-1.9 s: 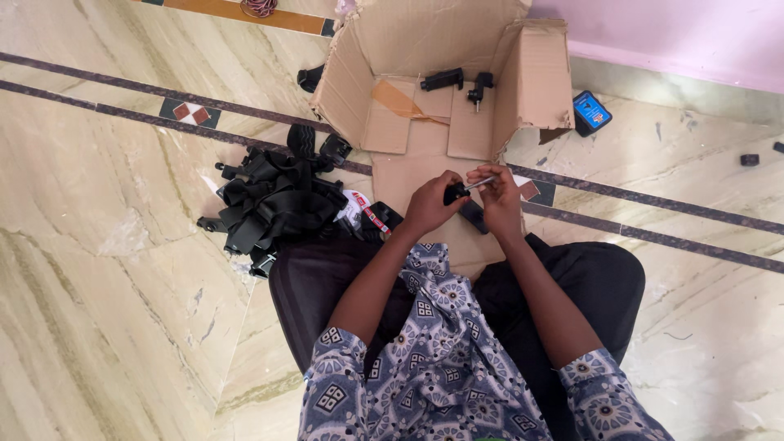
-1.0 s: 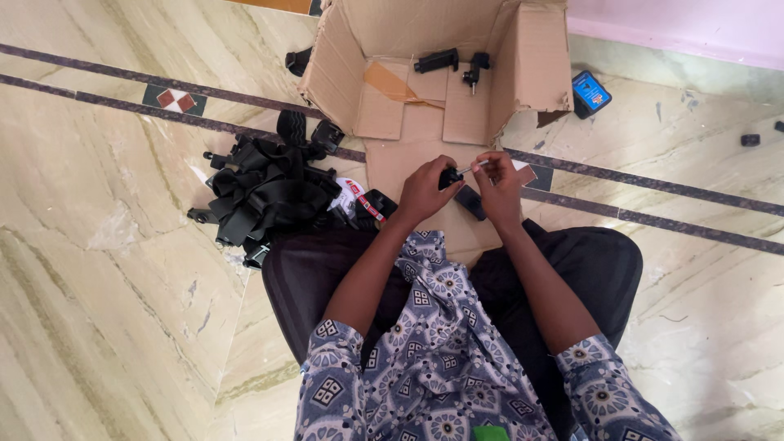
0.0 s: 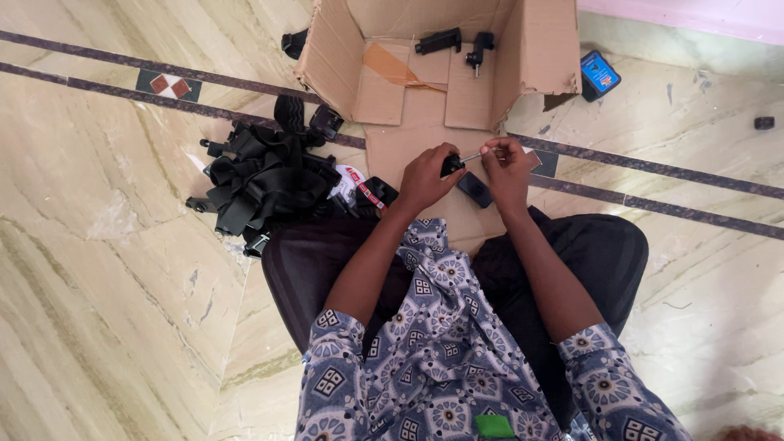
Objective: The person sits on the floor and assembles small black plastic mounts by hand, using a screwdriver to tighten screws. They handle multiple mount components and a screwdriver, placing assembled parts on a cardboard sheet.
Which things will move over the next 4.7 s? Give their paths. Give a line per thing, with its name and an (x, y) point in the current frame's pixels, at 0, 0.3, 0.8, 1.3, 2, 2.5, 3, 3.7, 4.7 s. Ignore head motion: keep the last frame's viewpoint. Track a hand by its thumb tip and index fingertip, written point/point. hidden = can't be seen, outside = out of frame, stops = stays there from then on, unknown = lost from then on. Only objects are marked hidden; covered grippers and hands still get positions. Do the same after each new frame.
right hand: (482, 149)/(488, 144) (487, 154)/(491, 145) (486, 154)/(491, 144) (488, 149)/(489, 152) (491, 145)/(485, 165) (485, 153)/(484, 158) (478, 157)/(485, 148) (479, 157)/(479, 164) (476, 157)/(476, 154)

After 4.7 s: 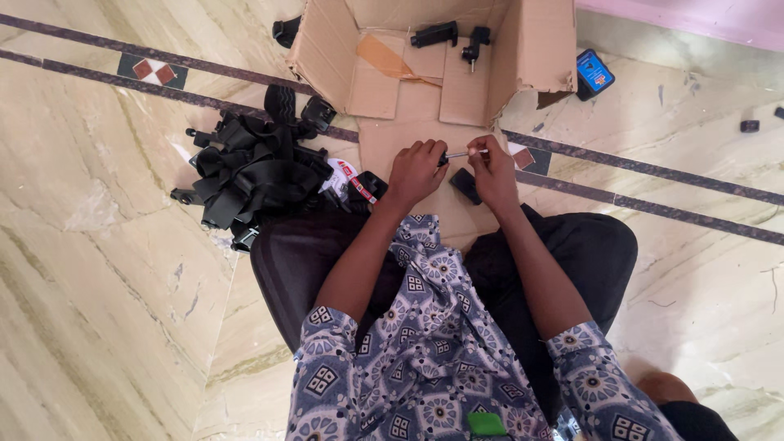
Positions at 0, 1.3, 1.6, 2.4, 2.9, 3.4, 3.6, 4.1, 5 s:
right hand: (473, 152)/(472, 148) (487, 147)/(483, 142) (478, 146)/(486, 136) (486, 145)/(493, 135) (480, 142)/(492, 137) (493, 143)/(499, 133) (483, 154)/(488, 137) (490, 143)/(503, 131) (480, 146)/(493, 144)

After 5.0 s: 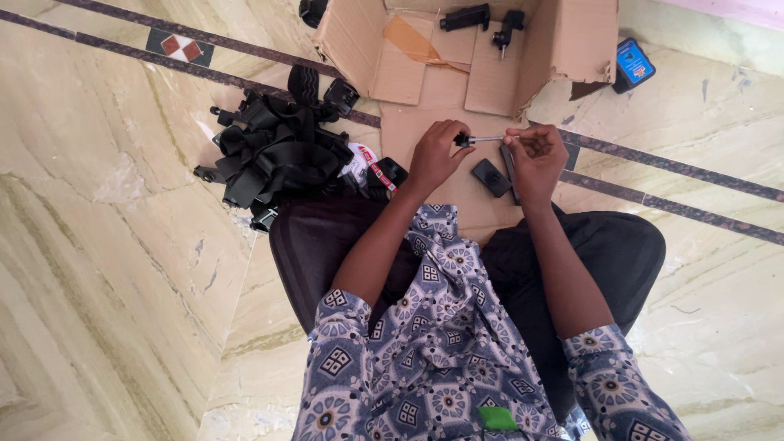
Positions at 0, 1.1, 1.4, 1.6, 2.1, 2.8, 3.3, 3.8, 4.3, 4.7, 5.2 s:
black L-shaped plastic mount clamp: (462, 140) (453, 128) (458, 140) (456, 140) (444, 120) (449, 109) (484, 93) (452, 104) (484, 95) (456, 107) (465, 108)
thin silver screwdriver: (495, 138) (480, 146) (481, 147) (483, 152) (475, 157) (470, 153) (493, 136) (470, 148) (486, 139) (466, 150) (470, 151)
left hand: (473, 150)/(464, 135) (465, 145)/(463, 130) (465, 150)/(463, 133) (463, 148)/(462, 133) (456, 145)/(462, 134) (460, 136)/(465, 128) (460, 121)/(445, 101) (468, 125)/(460, 106) (459, 117)/(455, 103) (457, 116)/(461, 109) (458, 119)/(464, 113)
right hand: (509, 136)/(523, 135) (492, 155)/(488, 152) (493, 155)/(490, 149) (488, 160)/(488, 155) (478, 162)/(482, 157) (478, 158)/(469, 161) (495, 149)/(494, 141) (471, 160)/(471, 149) (486, 153)/(481, 143) (468, 162)/(465, 153) (469, 163)/(461, 157)

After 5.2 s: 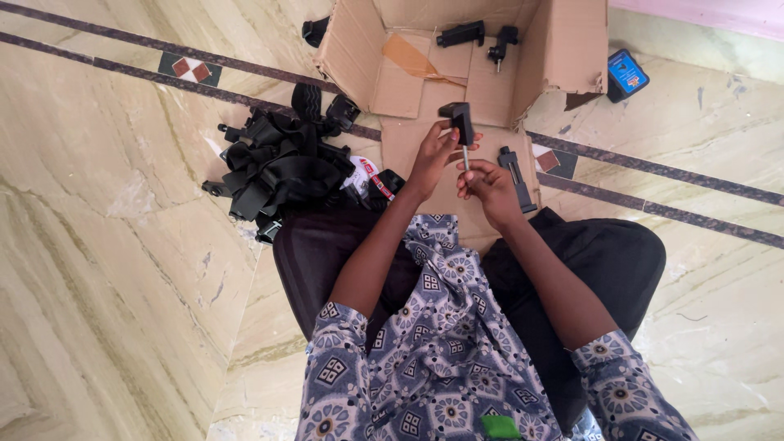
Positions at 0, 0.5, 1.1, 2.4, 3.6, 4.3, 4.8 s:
black L-shaped plastic mount clamp: (461, 121) (443, 125) (453, 128) (475, 115) (453, 129) stops
left hand: (454, 132)/(461, 126) (458, 134)/(458, 121) (453, 132)/(455, 116) (456, 137)/(442, 112) (451, 133)/(458, 123) (450, 133)/(451, 121) (441, 129)/(450, 120)

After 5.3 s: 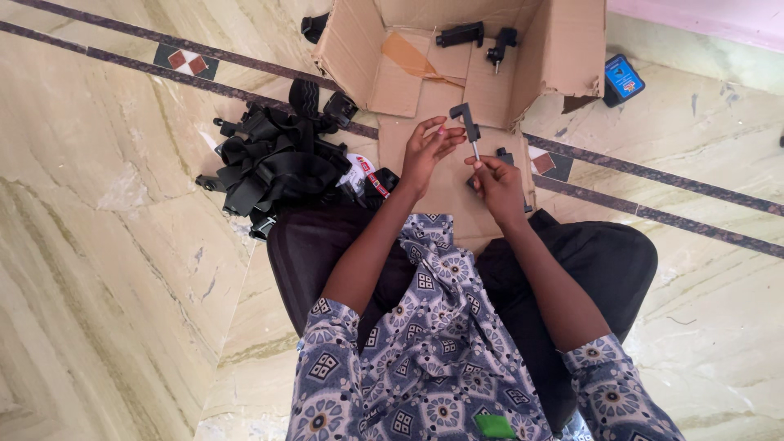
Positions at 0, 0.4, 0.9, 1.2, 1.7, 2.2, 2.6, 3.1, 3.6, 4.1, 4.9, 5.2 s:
black L-shaped plastic mount clamp: (466, 120) (450, 129) (439, 130) (460, 124) (461, 129) (436, 138) (467, 123) (579, 88) (765, 133) (765, 126) (642, 82) (645, 88)
thin silver screwdriver: (477, 153) (464, 161) (454, 165) (471, 158) (466, 160) (452, 174) (477, 158) (560, 128) (717, 142) (714, 134) (623, 107) (624, 116)
left hand: (440, 130)/(441, 121) (450, 133)/(440, 120) (452, 134)/(443, 118) (449, 135)/(439, 121) (451, 137)/(443, 118) (457, 142)/(452, 126) (440, 131)/(442, 124) (432, 128)/(450, 124) (455, 192)/(447, 158) (452, 202)/(448, 169) stops
right hand: (476, 163)/(467, 162) (462, 171)/(457, 166) (456, 175)/(447, 175) (471, 166)/(460, 165) (465, 169)/(455, 170) (450, 182)/(451, 176) (474, 167)/(468, 165) (551, 136)/(548, 138) (716, 138)/(708, 134) (696, 132)/(696, 127) (619, 113)/(605, 112) (618, 119)/(606, 119)

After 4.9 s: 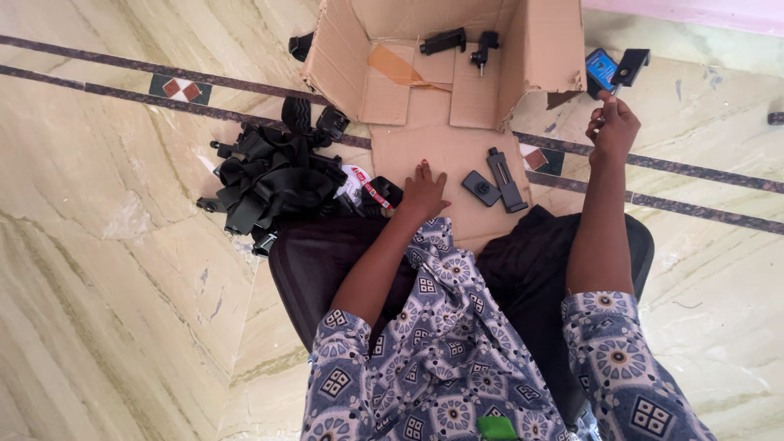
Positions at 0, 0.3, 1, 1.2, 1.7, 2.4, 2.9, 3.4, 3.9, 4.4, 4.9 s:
black L-shaped plastic mount clamp: (631, 66) (635, 72) (621, 82) (718, 105) (547, 93) (427, 184) (448, 153) (437, 166) (459, 143) (439, 162) (435, 156)
thin silver screwdriver: (614, 93) (617, 101) (613, 109) (678, 120) (548, 132) (445, 201) (462, 180) (449, 187) (469, 174) (451, 182) (462, 173)
small black case with blue label: (601, 71) (601, 71) (657, 55) hidden hidden hidden hidden hidden hidden hidden hidden
left hand: (449, 203)/(443, 171) (451, 203)/(444, 171) (452, 203)/(446, 171) (456, 203)/(448, 175) (453, 157)/(441, 138) (439, 152)/(432, 140) (428, 134)/(433, 133) (435, 139)/(434, 130) (423, 136)/(412, 127) (433, 145)/(432, 139) (420, 143)/(421, 136)
right hand: (610, 99)/(597, 100) (610, 105)/(599, 106) (622, 103)/(614, 107) (674, 124)/(662, 118) (546, 140)/(534, 145) (444, 201)/(436, 208) (463, 180)/(454, 191) (455, 189)/(443, 200) (470, 178)/(458, 185) (455, 183)/(442, 192) (464, 180)/(467, 171)

